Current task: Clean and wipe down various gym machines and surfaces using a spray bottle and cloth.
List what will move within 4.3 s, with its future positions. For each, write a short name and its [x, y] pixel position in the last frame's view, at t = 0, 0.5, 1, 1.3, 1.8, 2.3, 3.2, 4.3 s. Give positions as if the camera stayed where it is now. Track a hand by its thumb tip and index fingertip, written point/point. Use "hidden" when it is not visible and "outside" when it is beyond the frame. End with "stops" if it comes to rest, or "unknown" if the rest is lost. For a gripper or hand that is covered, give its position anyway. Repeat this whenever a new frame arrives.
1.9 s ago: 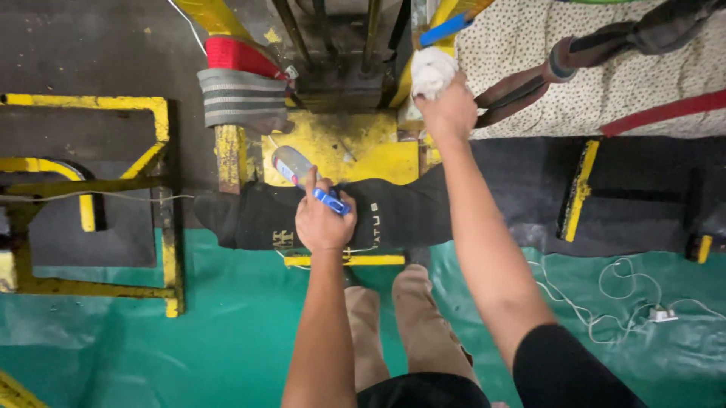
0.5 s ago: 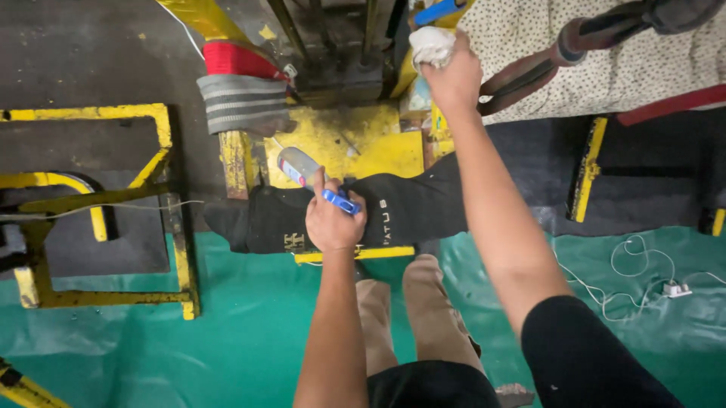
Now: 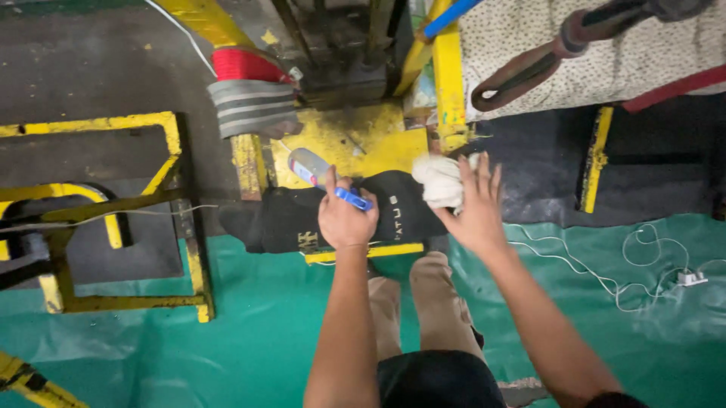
clear spray bottle with blue trigger: [324, 179] [325, 180] [326, 187] [334, 211] [357, 313] [338, 305] [393, 309] outside
cream woven cleaning cloth: [440, 180] [445, 162] [462, 276] [405, 316] [365, 327] [282, 301] [229, 178] [402, 370]
left hand: [362, 191]/[350, 182] [361, 191]/[348, 182] [363, 199]/[347, 189] [359, 228]/[348, 214] [366, 363]/[355, 307] [263, 307]/[262, 282] [241, 173]/[219, 164] [407, 366]/[392, 332]
right hand: [442, 198]/[470, 148] [440, 178]/[465, 139] [460, 287]/[468, 272] [415, 293]/[427, 269] [356, 314]/[370, 297] [322, 310]/[343, 288] [380, 310]/[398, 296] outside

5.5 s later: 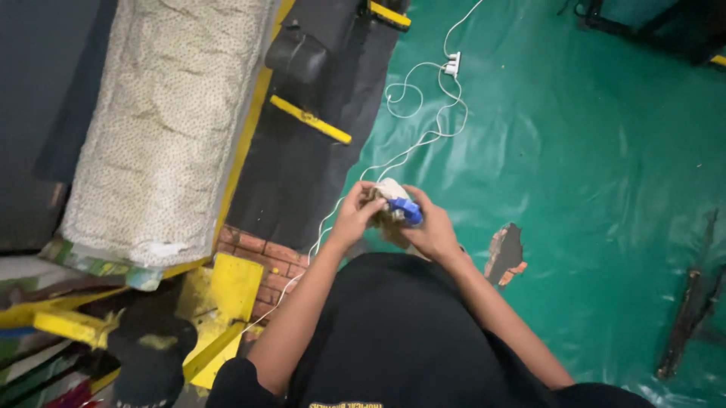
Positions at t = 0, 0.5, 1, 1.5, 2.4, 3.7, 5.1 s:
clear spray bottle with blue trigger: [404, 212] [457, 89] [424, 15] outside outside outside [616, 118]
cream woven cleaning cloth: [389, 198] [439, 92] [400, 24] outside outside [375, 1] [571, 97]
left hand: [379, 197]/[379, 188] [429, 92]/[427, 87] [361, 31]/[364, 35] outside/[296, 8] [304, 43]/[292, 71] [363, 68]/[348, 79] [568, 74]/[569, 77]
right hand: [396, 227]/[404, 185] [458, 100]/[454, 74] [416, 28]/[417, 7] outside outside [393, 2]/outside [596, 106]/[602, 97]

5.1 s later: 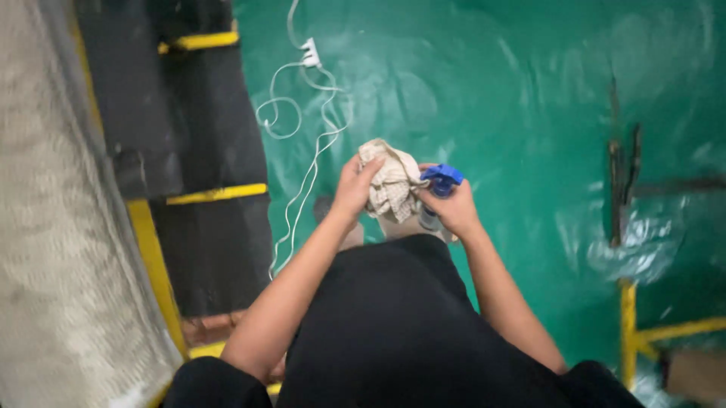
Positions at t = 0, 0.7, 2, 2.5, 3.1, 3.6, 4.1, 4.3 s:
clear spray bottle with blue trigger: [437, 193] [571, 256] [672, 186] [719, 235] outside outside outside outside
cream woven cleaning cloth: [391, 181] [541, 237] [660, 135] [720, 195] outside outside outside outside
left hand: [379, 159]/[384, 154] [554, 226]/[553, 220] [665, 120]/[651, 117] outside outside outside outside outside
right hand: [415, 189]/[419, 171] [550, 255]/[561, 228] [661, 162]/[681, 160] [704, 220]/[720, 212] outside outside outside outside

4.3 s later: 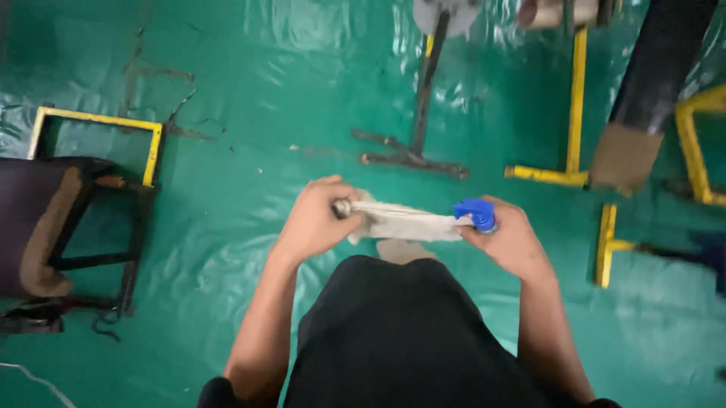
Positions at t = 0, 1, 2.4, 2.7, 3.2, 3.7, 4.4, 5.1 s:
clear spray bottle with blue trigger: [479, 219] outside outside outside outside outside outside outside
cream woven cleaning cloth: [406, 222] outside outside outside outside outside outside outside
left hand: [359, 217]/[357, 205] outside outside outside outside outside outside outside
right hand: [457, 231]/[462, 214] outside outside outside outside outside unknown

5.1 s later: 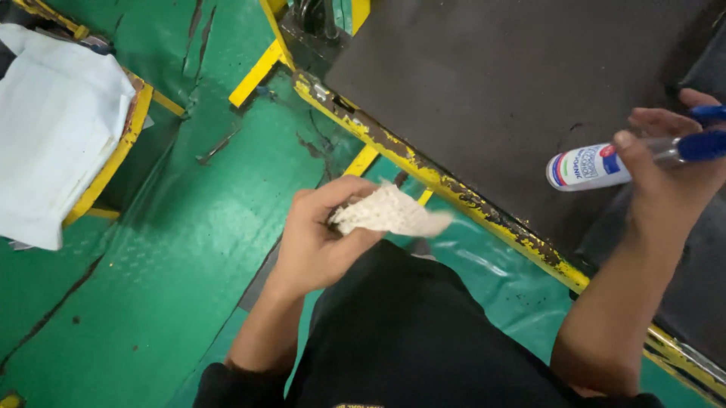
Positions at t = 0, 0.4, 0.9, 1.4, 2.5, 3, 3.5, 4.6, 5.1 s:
cream woven cleaning cloth: [388, 213] [408, 246] [393, 255] [350, 234] [608, 305] [421, 186] [411, 129] [525, 312] outside
left hand: [376, 231]/[377, 198] [413, 261]/[411, 245] [332, 266]/[337, 258] [376, 258]/[376, 238] [488, 278]/[488, 267] [448, 177]/[446, 174] [427, 109]/[423, 106] [463, 218]/[506, 213] outside
right hand: [608, 147]/[679, 113] [570, 235]/[606, 223] [451, 267]/[444, 239] [445, 270]/[454, 232] outside unknown

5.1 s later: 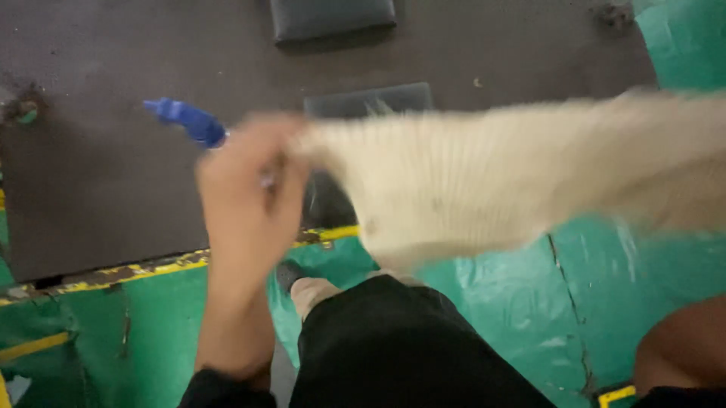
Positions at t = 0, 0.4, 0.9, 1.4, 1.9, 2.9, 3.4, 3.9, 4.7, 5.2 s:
cream woven cleaning cloth: [510, 176] [539, 100] [463, 141] [395, 140] [385, 144] [406, 144] [404, 145] [413, 136] [408, 147] [412, 146]
left hand: [301, 156]/[301, 135] [348, 165]/[350, 149] [356, 235]/[358, 221] [350, 245]/[354, 231] [344, 214]/[321, 181] [352, 218]/[330, 208] [335, 227]/[331, 221] [415, 242]/[411, 234] [359, 230]/[349, 232] [351, 243]/[341, 232]

